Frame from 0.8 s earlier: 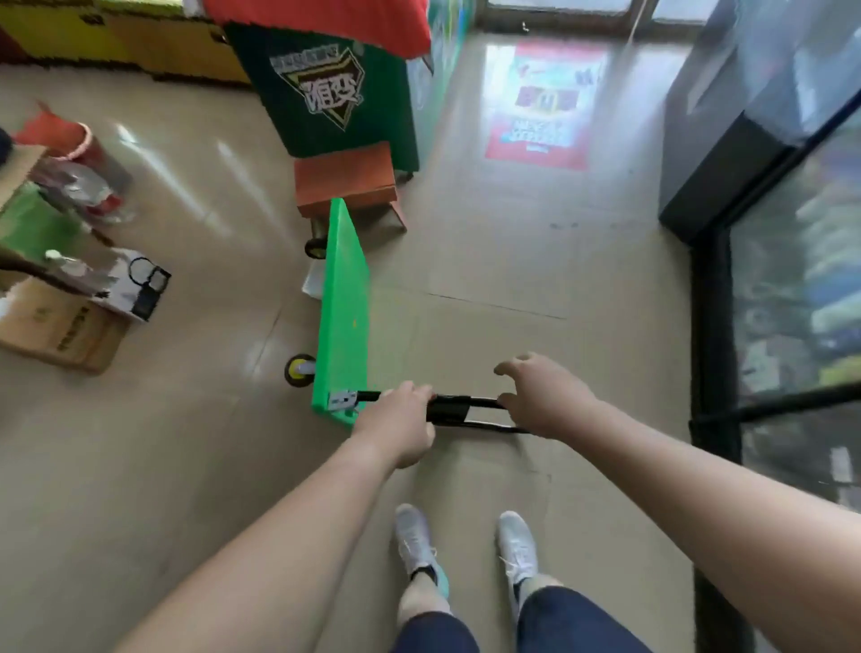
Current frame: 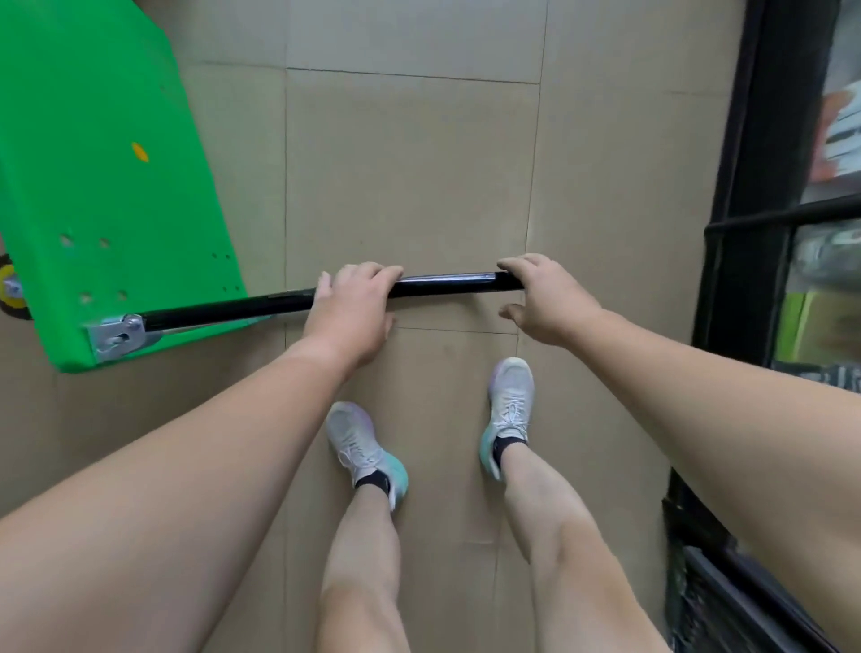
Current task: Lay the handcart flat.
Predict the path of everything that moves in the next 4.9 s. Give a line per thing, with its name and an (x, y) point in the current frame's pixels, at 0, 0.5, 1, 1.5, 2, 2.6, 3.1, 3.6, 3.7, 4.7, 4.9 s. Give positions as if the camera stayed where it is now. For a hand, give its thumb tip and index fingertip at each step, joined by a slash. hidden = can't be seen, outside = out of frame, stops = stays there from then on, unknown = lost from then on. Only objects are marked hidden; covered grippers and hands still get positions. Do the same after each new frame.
green platform handcart with black handle: (140, 156) (191, 153) (276, 159) (144, 193) outside outside outside outside outside outside outside
left hand: (390, 310)/(395, 266) (391, 298)/(411, 285) (484, 336)/(504, 303) (506, 417)/(501, 395) (421, 489)/(427, 464) outside/(90, 612) outside outside outside outside outside
right hand: (502, 309)/(502, 264) (527, 295)/(521, 289) (648, 324)/(639, 315) (569, 428)/(534, 387) (536, 499)/(526, 468) outside/(178, 594) outside outside outside outside outside

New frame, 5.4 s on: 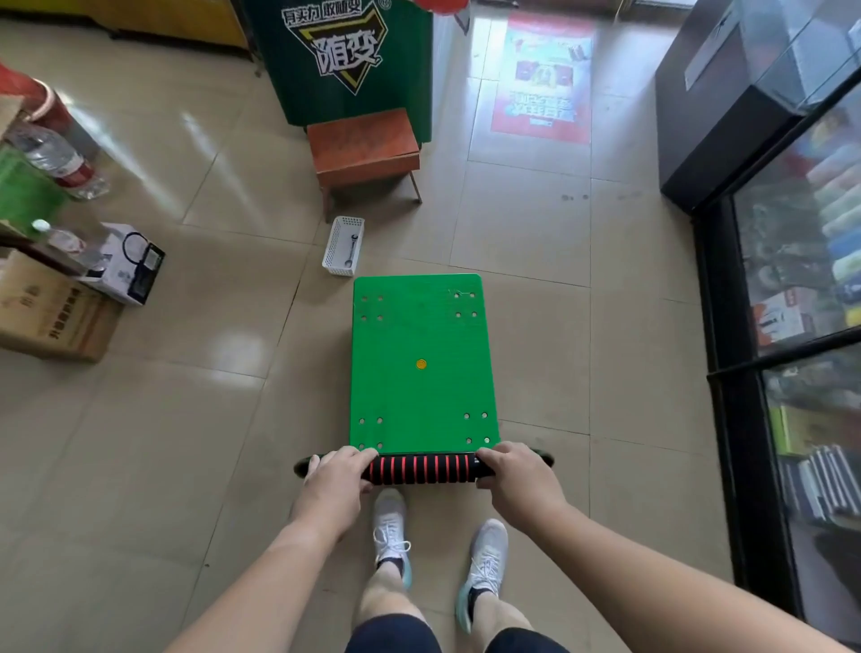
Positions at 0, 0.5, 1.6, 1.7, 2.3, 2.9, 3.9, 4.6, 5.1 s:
green platform handcart with black handle: (421, 365) (398, 302) (411, 349) (414, 365) (423, 410) (415, 312) (418, 326) (427, 420) (424, 368)
left hand: (365, 474)/(374, 446) (367, 389)/(374, 370) (367, 452)/(374, 423) (367, 475)/(375, 445) (346, 539)/(373, 504) (366, 392)/(379, 374) (366, 428)/(376, 402) (355, 558)/(367, 519) (363, 468)/(374, 441)
right hand: (479, 470)/(478, 455) (475, 392)/(469, 379) (480, 454)/(477, 441) (482, 476)/(480, 462) (480, 542)/(482, 531) (476, 401)/(475, 393) (473, 438)/(476, 426) (478, 569)/(475, 547) (475, 480)/(472, 458)

